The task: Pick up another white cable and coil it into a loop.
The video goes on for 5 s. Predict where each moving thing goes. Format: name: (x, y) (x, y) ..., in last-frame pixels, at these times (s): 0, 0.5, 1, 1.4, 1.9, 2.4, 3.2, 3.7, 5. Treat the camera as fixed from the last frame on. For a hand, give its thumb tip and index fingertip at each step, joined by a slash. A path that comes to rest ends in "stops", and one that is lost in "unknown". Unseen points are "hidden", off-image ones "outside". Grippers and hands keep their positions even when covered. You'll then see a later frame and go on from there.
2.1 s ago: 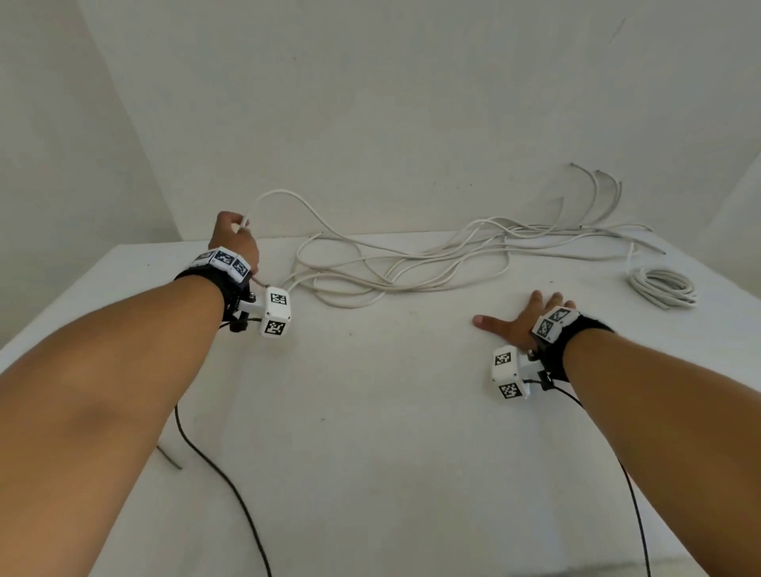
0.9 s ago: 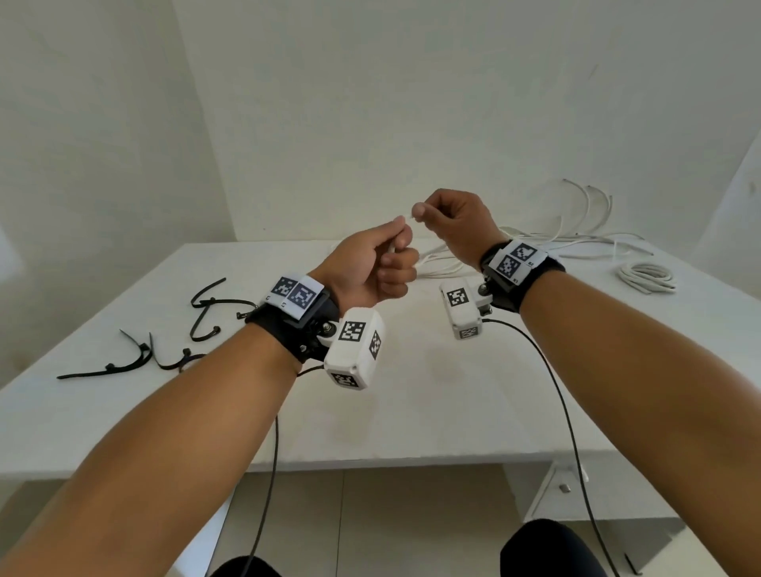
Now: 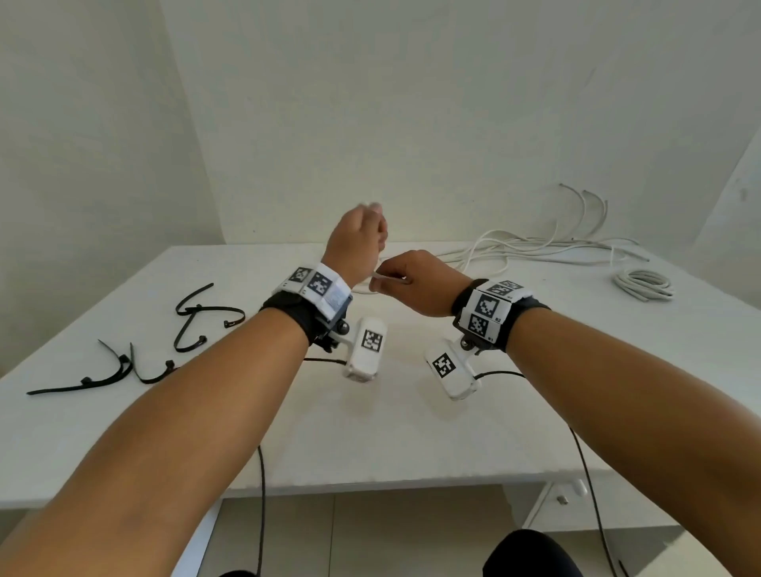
white cable: (388, 278) (396, 269) (398, 273) (382, 295) (399, 272) (396, 215) (386, 292) (387, 246) (397, 280)
left hand: (373, 207)/(379, 233) (390, 258)/(377, 285) (371, 204)/(374, 238) (376, 235)/(373, 264) (396, 259)/(385, 285) (367, 200)/(364, 242) (376, 272)/(371, 300) (377, 225)/(370, 268) (399, 243)/(371, 273)
right hand: (373, 281)/(386, 294) (406, 263)/(412, 263) (393, 259)/(406, 293) (376, 297)/(379, 306) (401, 269)/(415, 262) (429, 243)/(431, 254) (382, 295)/(383, 296) (403, 237)/(402, 248) (396, 241)/(391, 245)

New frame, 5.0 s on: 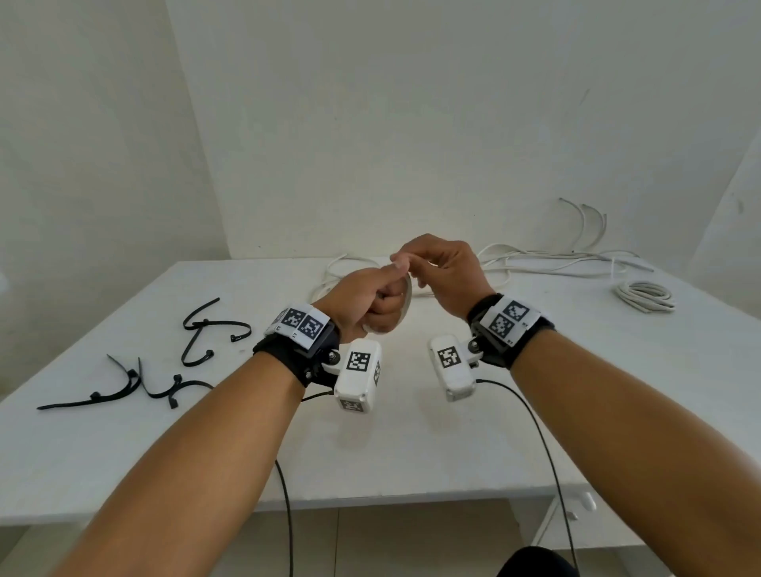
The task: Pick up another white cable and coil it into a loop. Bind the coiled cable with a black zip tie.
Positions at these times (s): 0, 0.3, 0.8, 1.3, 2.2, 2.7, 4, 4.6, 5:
white cable: (402, 294) (382, 292) (383, 294) (377, 293) (299, 289) (164, 316) (408, 333) (404, 349) (382, 327)
black zip tie: (227, 322) (227, 322) (227, 322) (227, 322) (227, 322) (227, 322) (440, 314) (402, 332) (376, 300)
left hand: (404, 258)/(377, 287) (384, 241)/(366, 282) (385, 237)/(376, 293) (390, 234)/(367, 289) (300, 240)/(283, 269) (143, 290)/(127, 311) (403, 290)/(402, 316) (417, 310)/(406, 336) (372, 300)/(378, 314)
right hand: (401, 255)/(396, 260) (397, 265)/(375, 252) (403, 280)/(383, 265) (397, 283)/(380, 271) (302, 275)/(316, 290) (242, 312)/(257, 317) (423, 314)/(419, 319) (431, 330)/(423, 336) (396, 310)/(393, 280)

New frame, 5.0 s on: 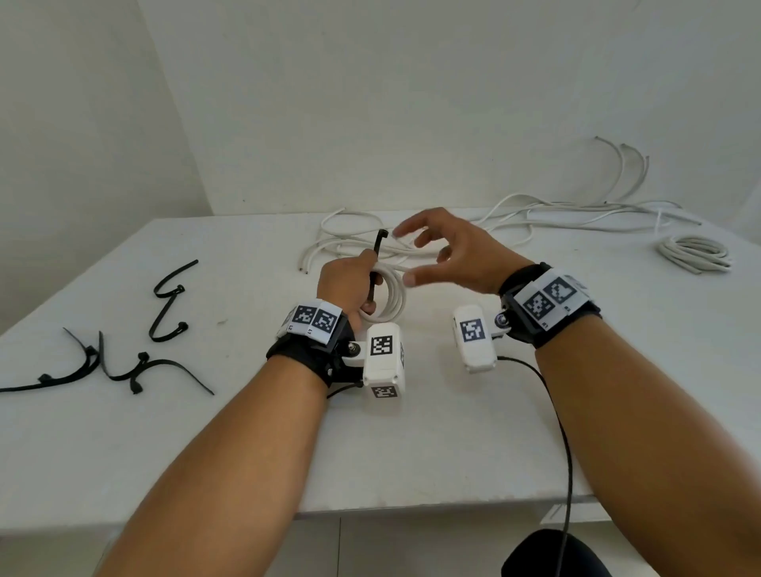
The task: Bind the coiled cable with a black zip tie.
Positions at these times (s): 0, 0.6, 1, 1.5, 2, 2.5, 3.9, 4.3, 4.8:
white cable: (384, 294) (398, 298) (385, 292) (397, 304) (386, 299) (384, 301) (401, 300) (412, 303) (417, 292)
black zip tie: (376, 262) (378, 262) (380, 261) (408, 267) (397, 264) (395, 275) (412, 272) (417, 261) (422, 241)
left hand: (372, 261)/(379, 278) (382, 258)/(385, 278) (372, 267)/(367, 274) (400, 259)/(399, 276) (379, 258)/(375, 273) (380, 257)/(374, 271) (405, 255)/(408, 265) (409, 255)/(417, 272) (404, 254)/(404, 268)
right hand: (400, 274)/(397, 237) (382, 276)/(388, 274) (396, 236)/(402, 241) (408, 248)/(418, 252) (408, 229)/(409, 228) (396, 248)/(392, 252) (402, 243)/(407, 254) (424, 229)/(424, 248) (416, 230)/(411, 244)

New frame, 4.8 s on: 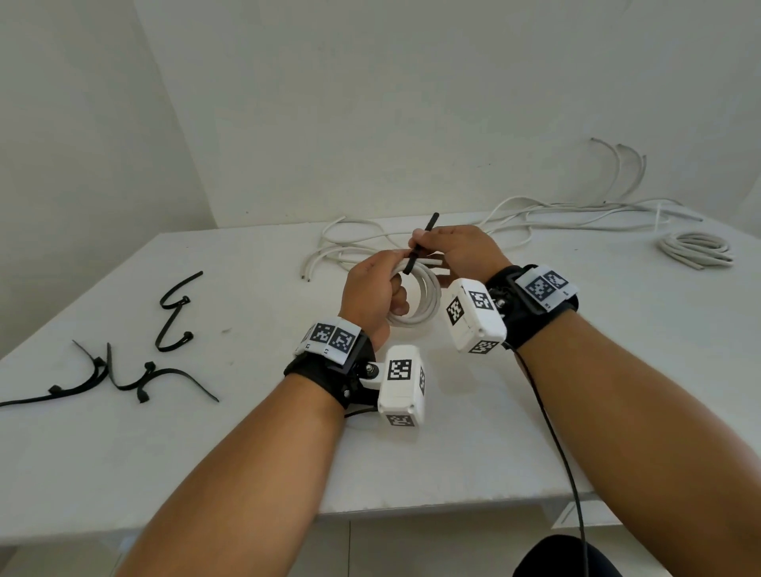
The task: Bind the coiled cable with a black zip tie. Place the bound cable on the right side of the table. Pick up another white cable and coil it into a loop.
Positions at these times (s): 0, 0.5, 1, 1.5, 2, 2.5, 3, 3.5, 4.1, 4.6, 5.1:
white cable: (416, 294) (419, 294) (407, 285) (573, 246) (598, 247) (621, 249) (640, 250) stops
black zip tie: (420, 244) (430, 239) (406, 246) (587, 206) (611, 223) stops
white cable: hidden hidden hidden hidden hidden hidden hidden (409, 242) (434, 214) (459, 190) (399, 223)
left hand: (402, 258)/(402, 272) (427, 267)/(421, 265) (408, 255)/(407, 254) (464, 314)/(431, 275) (468, 344)/(429, 283) (468, 346)/(428, 282) (366, 259)/(373, 266) (318, 244)/(336, 232) (349, 199)/(344, 206) (362, 156)/(373, 175) (388, 220)/(398, 231)
right hand: (413, 234)/(410, 248) (421, 234)/(424, 255) (412, 244)/(406, 262) (559, 244)/(572, 237) (620, 257)/(620, 255) (605, 255)/(617, 246) (488, 285)/(538, 264) (475, 287)/(530, 260) (477, 289)/(531, 260) (478, 286)/(530, 273) (405, 210)/(401, 216)

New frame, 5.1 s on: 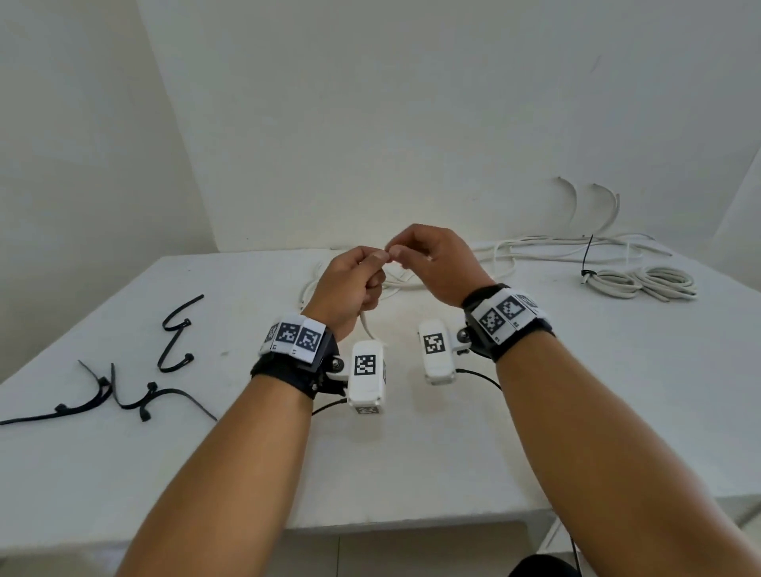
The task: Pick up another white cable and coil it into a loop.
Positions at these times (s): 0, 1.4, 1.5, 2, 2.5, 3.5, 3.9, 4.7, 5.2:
white cable: (389, 257) (364, 308) (375, 303) (398, 281) (377, 304) (383, 303) (392, 266) (369, 315) (380, 287)
left hand: (378, 255)/(387, 265) (329, 273)/(335, 287) (358, 284)/(362, 303) (388, 275)/(372, 308) (340, 251)/(350, 275) (385, 283)/(380, 318) (364, 253)/(347, 294) (342, 252)/(355, 274) (365, 273)/(364, 296)
right hand: (394, 246)/(390, 252) (380, 301)/(380, 305) (385, 296)/(386, 301) (403, 272)/(407, 277) (381, 303)/(389, 315) (387, 303)/(403, 294) (424, 263)/(426, 262) (377, 321)/(370, 322) (399, 275)/(391, 278)

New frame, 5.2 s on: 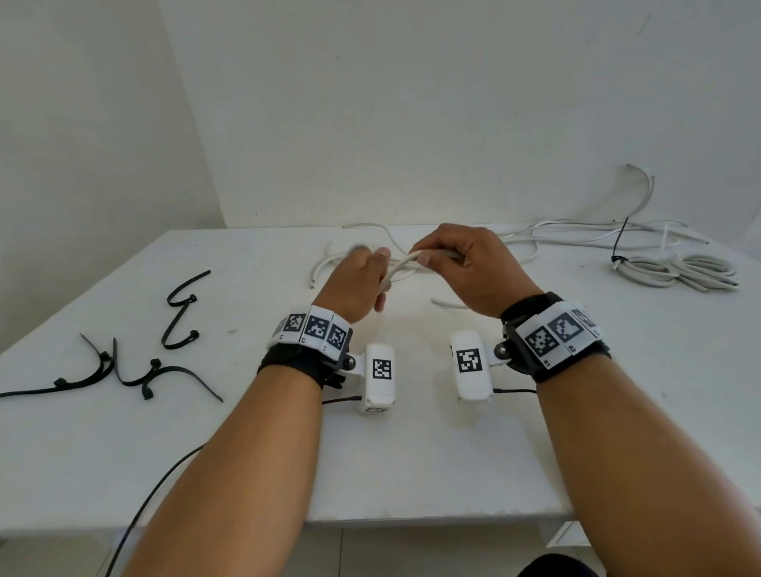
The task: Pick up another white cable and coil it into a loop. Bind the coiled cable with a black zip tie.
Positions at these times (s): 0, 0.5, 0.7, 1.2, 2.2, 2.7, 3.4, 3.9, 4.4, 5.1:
white cable: (398, 265) (411, 267) (386, 245) (377, 278) (415, 288) (392, 267) (363, 272) (190, 270) (34, 337) (97, 305)
black zip tie: (181, 287) (181, 287) (181, 287) (181, 287) (181, 287) (181, 287) (181, 287) (177, 294) (174, 301) (219, 262)
left hand: (383, 250)/(381, 274) (394, 237)/(381, 274) (357, 211)/(359, 255) (360, 229)/(369, 248) (414, 253)/(392, 287) (376, 221)/(363, 266) (356, 228)/(355, 238) (177, 233)/(150, 254) (6, 312)/outside (75, 277)/(57, 296)
right hand: (421, 252)/(412, 255) (429, 240)/(414, 245) (443, 235)/(439, 241) (393, 296)/(386, 305) (418, 246)/(427, 259) (401, 254)/(388, 237) (377, 259)/(365, 241) (241, 248)/(245, 261) (161, 290)/(175, 277) (241, 254)/(253, 269)

